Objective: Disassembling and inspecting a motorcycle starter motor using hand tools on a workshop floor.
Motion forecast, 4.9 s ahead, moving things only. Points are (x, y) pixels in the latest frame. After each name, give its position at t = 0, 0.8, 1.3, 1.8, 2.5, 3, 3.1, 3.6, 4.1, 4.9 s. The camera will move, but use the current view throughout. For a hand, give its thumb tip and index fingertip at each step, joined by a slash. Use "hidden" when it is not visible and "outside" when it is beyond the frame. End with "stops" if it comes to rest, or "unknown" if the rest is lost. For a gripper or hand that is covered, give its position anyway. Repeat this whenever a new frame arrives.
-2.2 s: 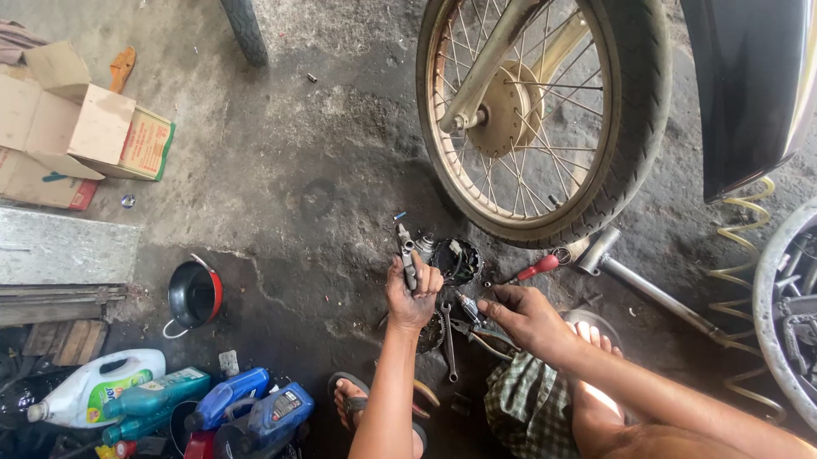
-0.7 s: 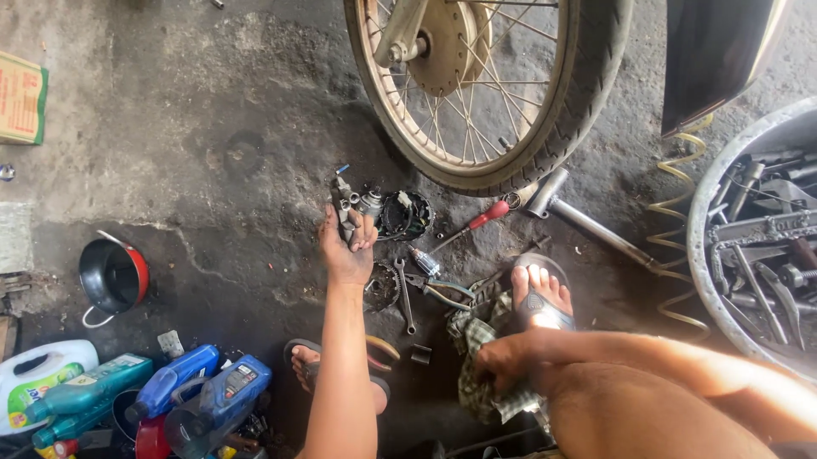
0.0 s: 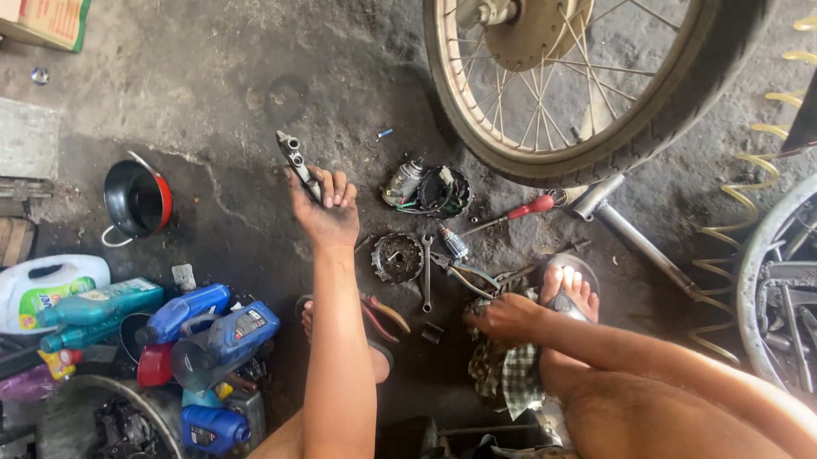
grey cast metal part: (299, 163) (274, 163) (338, 165) (424, 175) (420, 171) (437, 163) (437, 160) (423, 163) (423, 170) (337, 112)
green checked rag: (508, 363) (515, 387) (513, 355) stops
left hand: (286, 172)/(318, 178) (258, 177)/(290, 178) (314, 167)/(344, 171) (403, 167)/(425, 183) (404, 170)/(430, 172) (417, 162)/(440, 173) (419, 162)/(437, 186) (409, 165)/(430, 171) (407, 170)/(428, 178) (324, 113)/(350, 156)
right hand: (496, 344)/(475, 316) (494, 365)/(491, 350) (558, 241)/(562, 231) (517, 253)/(525, 267) (512, 250)/(514, 252) (508, 250)/(505, 243) (505, 250)/(503, 243) (532, 207)/(512, 219) (504, 215)/(489, 228) (788, 271)/(781, 263)

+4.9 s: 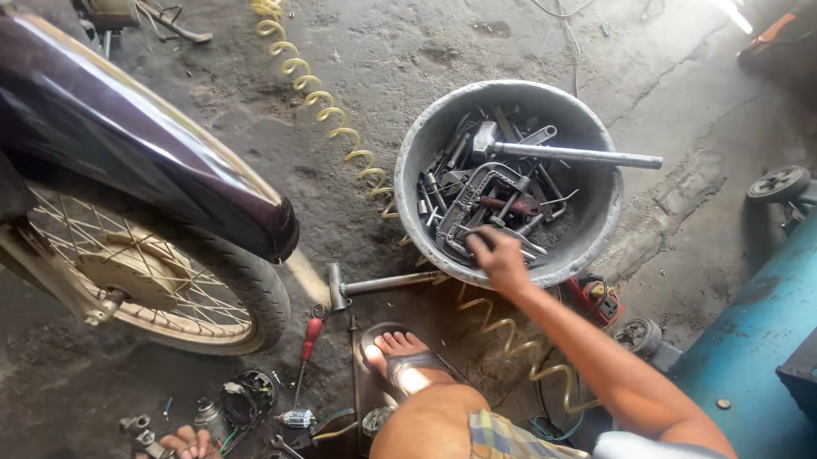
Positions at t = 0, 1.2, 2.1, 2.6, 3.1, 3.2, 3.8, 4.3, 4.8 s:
grey cast metal part: (144, 437) (208, 421) (208, 435) (218, 423) (202, 438) (202, 445) (219, 441) (232, 430) (253, 419)
flat steel blade tool: hidden hidden (216, 444) (230, 436) (253, 395) (255, 390) (237, 452) (252, 434) hidden
left hand: (136, 447)/(185, 452) (176, 435)/(201, 409) (173, 444)/(207, 430) (187, 437)/(217, 425) (181, 448)/(209, 441) (179, 458)/(203, 446) (191, 452)/(218, 439) (216, 432)/(232, 430) (266, 408)/(226, 421)
right hand: (469, 239)/(468, 233) (404, 324)/(411, 308) (248, 447)/(235, 423) (251, 441)/(266, 421) (259, 409)/(250, 392) (266, 398)/(262, 380) (256, 458)/(247, 440) (263, 442)/(258, 427) (306, 398)/(299, 400)

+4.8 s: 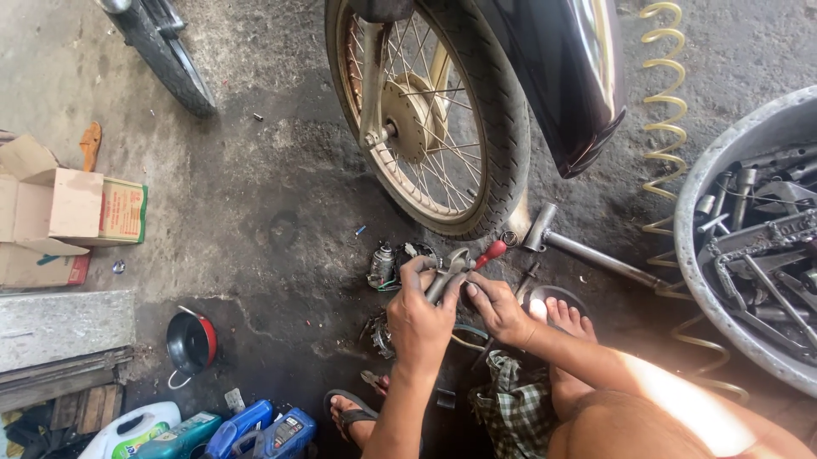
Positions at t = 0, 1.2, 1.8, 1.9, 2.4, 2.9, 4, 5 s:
grey cast metal part: (446, 274) (409, 271) (399, 280) (397, 286) (405, 289) (373, 296) (307, 323) (308, 275)
flat steel blade tool: hidden (476, 269) (460, 296) (464, 291) (486, 311) (488, 313) hidden hidden
left hand: (459, 274)/(427, 261) (406, 273)/(407, 283) (386, 276)/(404, 276) (383, 277)/(403, 279) (388, 277)/(405, 281) (355, 290)/(380, 295) (292, 323)/(325, 310) (297, 295)/(303, 271)
right hand: (469, 288)/(461, 286) (476, 274)/(475, 262) (467, 310)/(468, 297) (468, 308)/(467, 290) (492, 328)/(488, 308) (500, 337)/(496, 307) (506, 336)/(508, 319) (519, 329)/(522, 305)

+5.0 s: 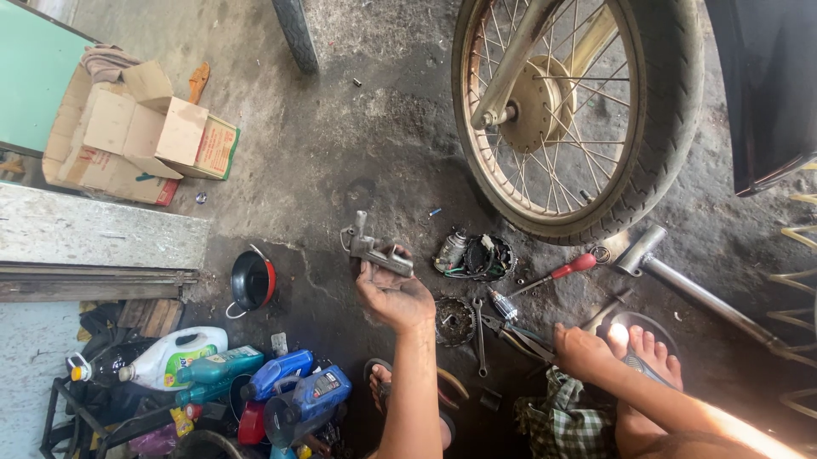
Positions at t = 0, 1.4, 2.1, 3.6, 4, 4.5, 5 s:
grey cast metal part: (375, 249) (340, 242) (295, 306) hidden hidden hidden hidden
flat steel blade tool: hidden (562, 330) (528, 307) hidden hidden (563, 347) (534, 379)
left hand: (362, 266)/(371, 244) (332, 233)/(342, 245) (285, 304)/(304, 311) outside (212, 386)/(203, 383) (402, 295)/(401, 291) (458, 256)/(452, 247)
right hand: (556, 356)/(563, 333) (580, 364)/(584, 350) (552, 330)/(541, 304) unknown

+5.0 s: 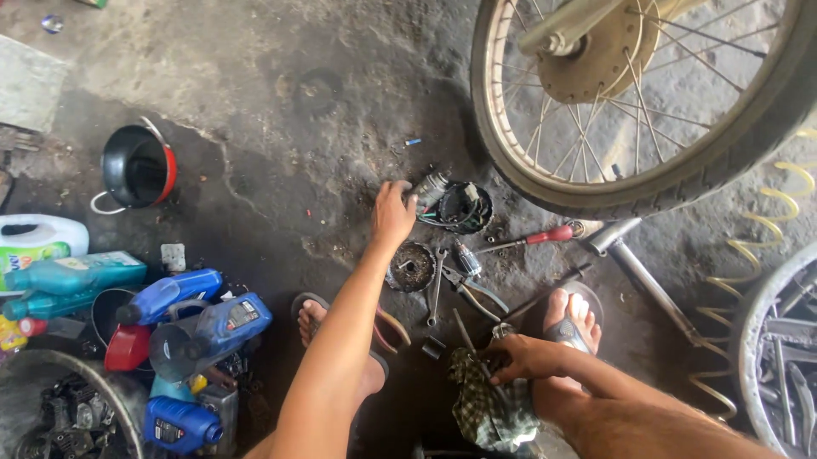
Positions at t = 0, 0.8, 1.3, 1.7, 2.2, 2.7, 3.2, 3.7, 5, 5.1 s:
starter motor armature: (467, 259) (467, 250) (408, 299) (320, 297) (334, 294) (331, 337) (337, 355) (328, 362) (347, 337) (334, 338)
flat steel blade tool: (467, 338) (447, 350) stops
red-handled cutting pliers: (388, 328) (388, 328) (388, 328) (388, 328) (373, 340) (416, 344) (635, 178) (459, 323) (421, 357) (427, 355)
left hand: (415, 199)/(410, 187) (469, 265)/(464, 246) (399, 292)/(416, 278) (317, 295)/(319, 282) (349, 308)/(341, 280) (348, 361)/(343, 321) (355, 395)/(358, 345) (347, 386)/(345, 353) (356, 368)/(361, 324) (350, 365)/(351, 324)
right hand: (494, 381)/(485, 356) (494, 349)/(490, 327) (477, 334)/(478, 295) (450, 345)/(437, 327) (402, 359)/(394, 344) (443, 340)/(435, 327) (751, 275)/(725, 228) (516, 441)/(451, 322) (468, 402)/(434, 359) (473, 403)/(451, 365)

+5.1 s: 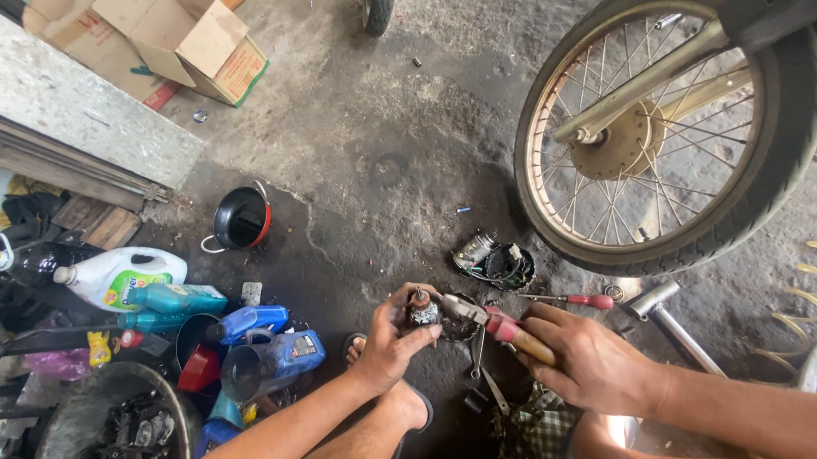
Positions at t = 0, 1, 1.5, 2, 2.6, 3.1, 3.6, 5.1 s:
starter motor armature: (423, 310) (436, 313) (438, 311) (428, 315) (426, 323) (430, 318) (430, 322) (427, 333)
left hand: (435, 328)/(437, 300) (453, 337)/(450, 304) (457, 338)/(454, 301) (427, 332)/(456, 292) (412, 346)/(455, 306) (424, 338)/(454, 295) (426, 348)/(457, 299) (418, 357)/(454, 310)
right hand: (537, 370)/(517, 338) (528, 374)/(528, 354) (526, 372)/(520, 348) (526, 369)/(525, 348) (540, 369)/(511, 327) (548, 365)/(513, 321) (542, 366)/(514, 324) (528, 382)/(515, 346)

